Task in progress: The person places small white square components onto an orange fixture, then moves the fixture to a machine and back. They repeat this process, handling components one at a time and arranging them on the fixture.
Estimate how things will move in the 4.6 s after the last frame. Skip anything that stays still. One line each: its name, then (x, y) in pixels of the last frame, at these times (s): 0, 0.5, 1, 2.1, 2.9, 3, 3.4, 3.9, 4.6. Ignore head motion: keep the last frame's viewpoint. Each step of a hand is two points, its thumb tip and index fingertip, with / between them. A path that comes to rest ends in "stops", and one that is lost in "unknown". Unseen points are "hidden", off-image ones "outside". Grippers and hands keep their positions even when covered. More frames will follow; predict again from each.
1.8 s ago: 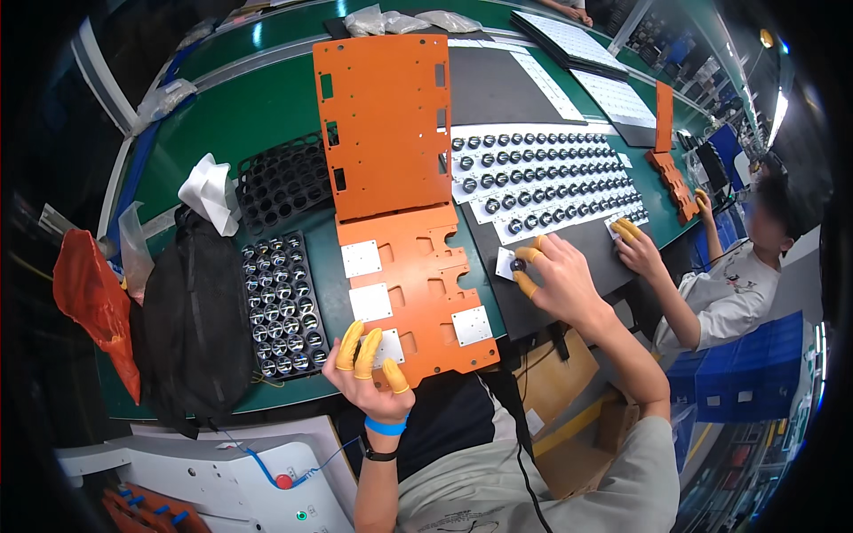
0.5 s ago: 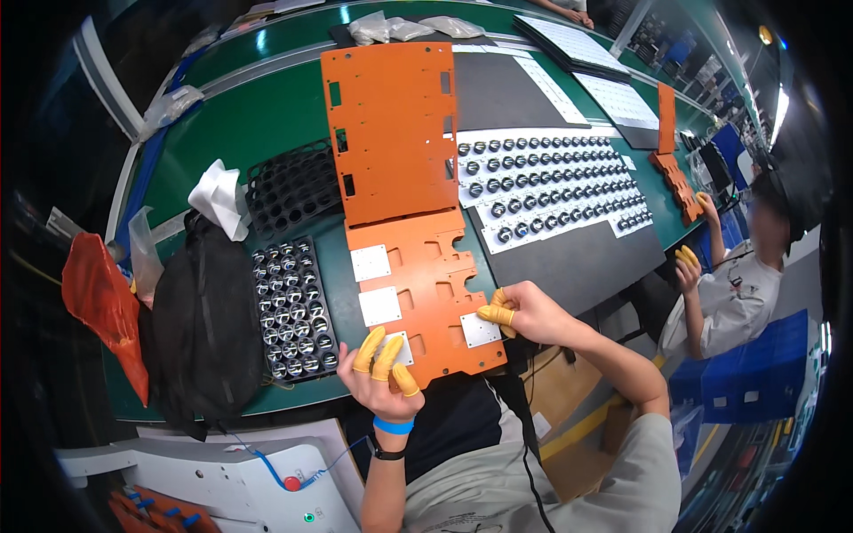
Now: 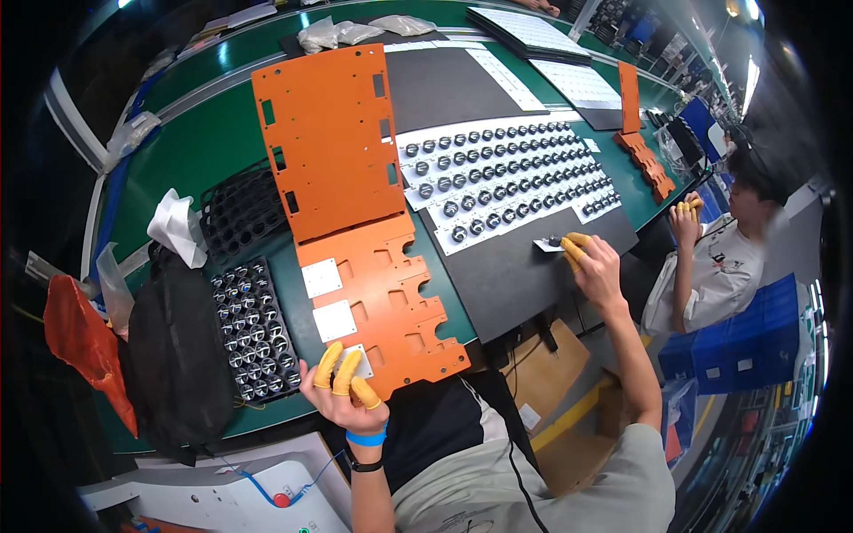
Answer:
white square board with black lens: (550, 244) (550, 249) (559, 238) (552, 253) (571, 225) (571, 223) (559, 228) (566, 217) (566, 217)
left hand: (358, 376)/(351, 356) (354, 380)/(344, 354) (353, 381)/(344, 352) (352, 380)/(344, 352) (353, 379)/(346, 354) (354, 378)/(347, 353) (351, 369)/(333, 344) (316, 331)/(303, 330) (299, 324)/(293, 329)
right hand: (566, 256)/(565, 245) (553, 252)/(564, 240) (559, 241)/(568, 232) (553, 256)/(565, 246) (564, 224)/(576, 217) (564, 223)/(576, 216) (547, 233)/(558, 221) (512, 255)/(518, 240) (515, 254)/(520, 241)

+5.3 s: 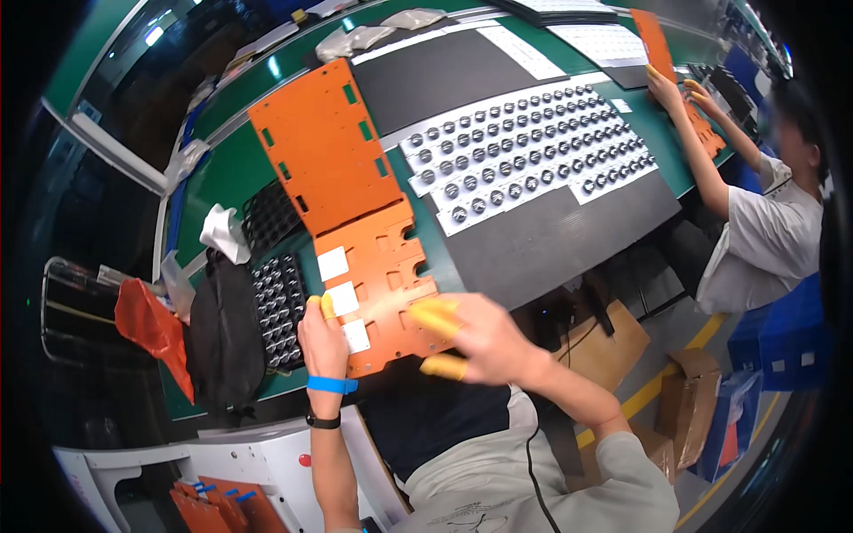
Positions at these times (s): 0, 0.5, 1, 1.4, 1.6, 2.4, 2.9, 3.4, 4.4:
white square board with black lens: (343, 298) (343, 298) (343, 298) (343, 298) (347, 299) (403, 317) (577, 200) (573, 193) (572, 192)
white square board with black lens: (333, 263) (333, 263) (333, 263) (333, 263) (333, 263) (333, 263) (333, 263) (336, 262) (408, 292)
left hand: (326, 297)/(326, 308) (330, 305)/(331, 310) (330, 305)/(334, 307) (333, 307)/(336, 305) (333, 307)/(334, 307) (408, 319)/(431, 315) (325, 276)/(316, 275) (329, 270)/(314, 271) (393, 279)/(417, 286)
right hand: (436, 347)/(430, 300) (417, 356)/(398, 320) (419, 353)/(396, 319) (420, 352)/(398, 320) (420, 352)/(396, 319) (412, 331)/(423, 299) (583, 207)/(587, 190) (578, 201)/(581, 182) (410, 315)/(412, 279)

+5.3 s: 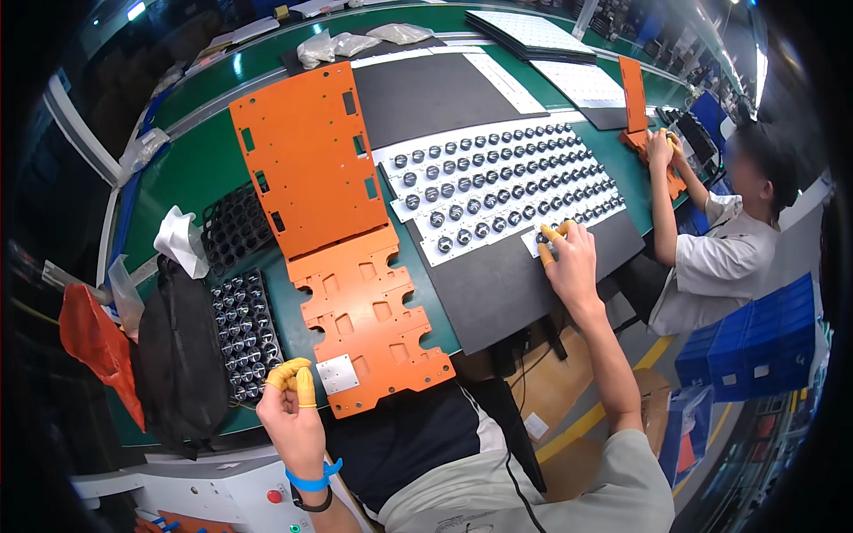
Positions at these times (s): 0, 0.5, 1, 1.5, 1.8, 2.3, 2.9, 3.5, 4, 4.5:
white square board with black lens: (337, 373) (337, 373) (337, 373) hidden hidden hidden (378, 393) (442, 330) (517, 250) (527, 244)
left hand: (303, 370)/(301, 362) (304, 379)/(303, 373) (323, 416)/(320, 408) (362, 411)/(337, 394) (363, 412)/(336, 392) (350, 413)/(322, 396) (427, 418)/(404, 378) (443, 353)/(426, 314) (443, 344)/(409, 291) (437, 344)/(415, 302)
right hand: (544, 248)/(547, 231) (544, 244)/(546, 226) (546, 241)/(547, 218) (340, 403)/(333, 389) (320, 400)/(331, 386) (306, 396)/(328, 386) (369, 409)/(397, 398) (457, 346)/(464, 313) (523, 260)/(530, 246) (530, 250)/(538, 238)

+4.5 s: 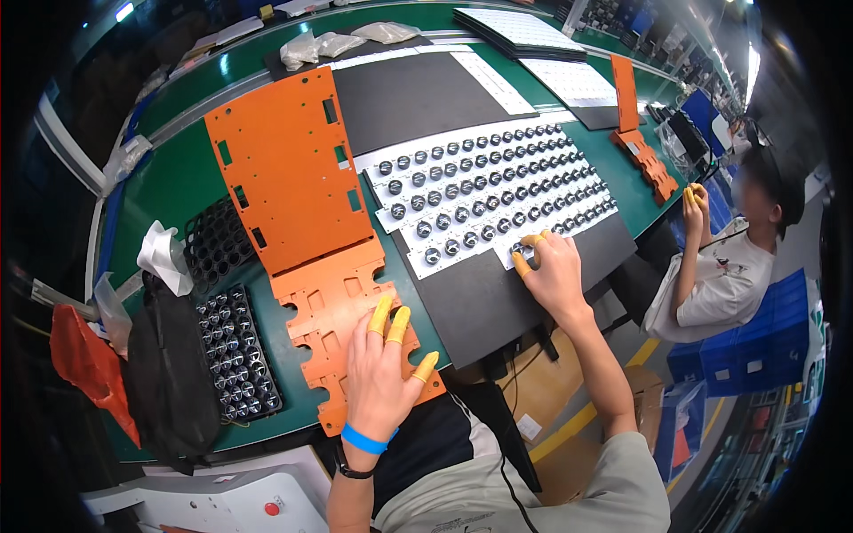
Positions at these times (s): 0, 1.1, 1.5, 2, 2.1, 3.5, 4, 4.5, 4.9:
bunch of white square boards: (517, 104) (517, 104) (507, 94) (495, 99) (489, 101) (389, 135) (379, 138) (370, 144) (362, 154)
left hand: (426, 357)/(402, 316) (432, 371)/(413, 323) (437, 388)/(418, 336) (435, 379)/(417, 329) (435, 377)/(416, 328) (431, 363)/(412, 324) (430, 363)/(409, 324) unknown
right hand: (520, 257)/(528, 245) (501, 100)/(516, 94) (492, 93)/(511, 86) (485, 101)/(501, 92) (478, 102)/(494, 92) (332, 131)/(338, 133) (333, 150)/(334, 146) (371, 134)/(373, 130) (366, 163)/(373, 148)

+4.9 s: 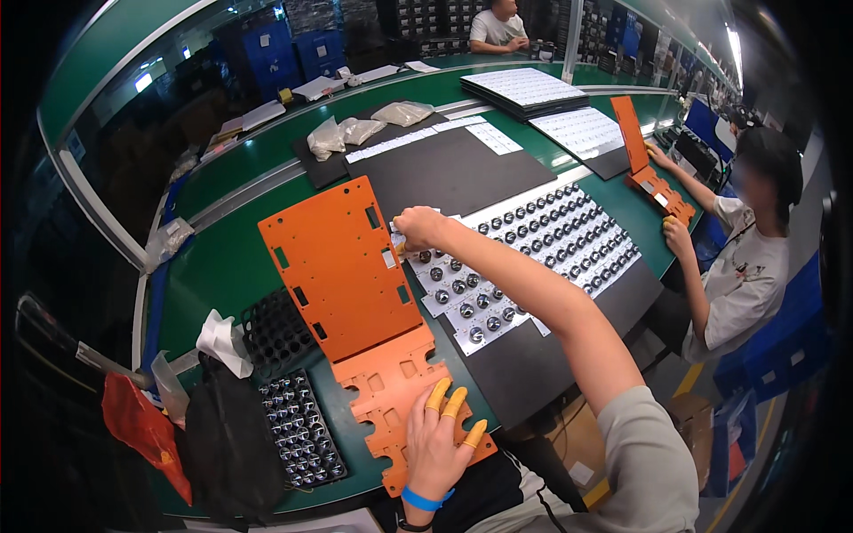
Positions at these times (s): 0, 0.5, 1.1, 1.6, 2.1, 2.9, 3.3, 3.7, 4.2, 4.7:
bunch of white square boards: (399, 240) (396, 232) (398, 219) hidden hidden hidden (437, 214) (433, 215) (430, 216) (433, 181)
right hand: (404, 249)/(408, 234) (398, 234)/(403, 228) (391, 241)/(395, 227) (384, 242)/(384, 241) (379, 250)/(380, 242) (396, 234)/(393, 232) (445, 217)/(445, 214) (443, 224)/(444, 219) (443, 223)/(443, 218) (435, 203)/(433, 197)

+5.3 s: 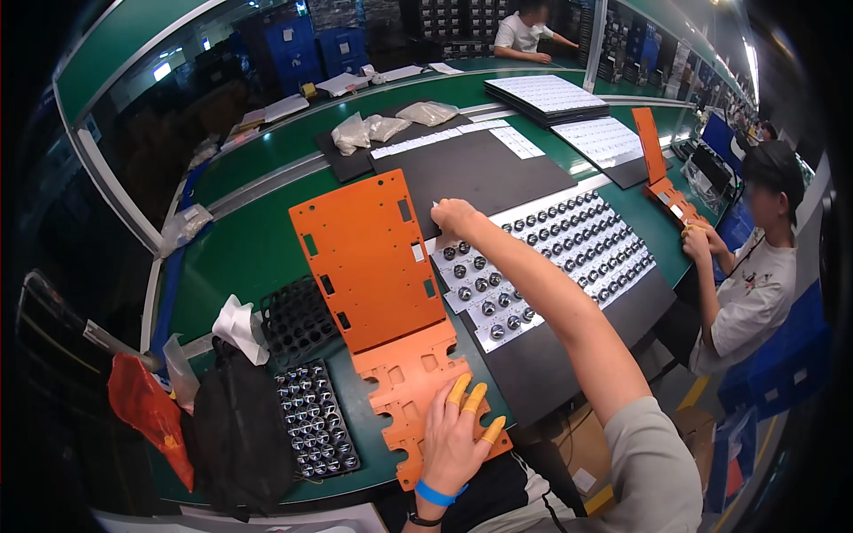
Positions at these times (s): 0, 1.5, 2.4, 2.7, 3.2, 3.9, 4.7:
bunch of white square boards: (439, 209) (391, 445) (351, 509) (350, 516) (359, 510) (391, 506) (387, 511)
small black lens: hidden hidden (348, 445) (349, 445) (354, 439) (392, 498) (388, 499)
right hand: (444, 229)/(444, 225) (427, 466)/(391, 459) (360, 459)/(358, 448) (354, 457)/(359, 445) (365, 449)/(365, 432) (409, 502)/(388, 491) (404, 506)/(393, 491)

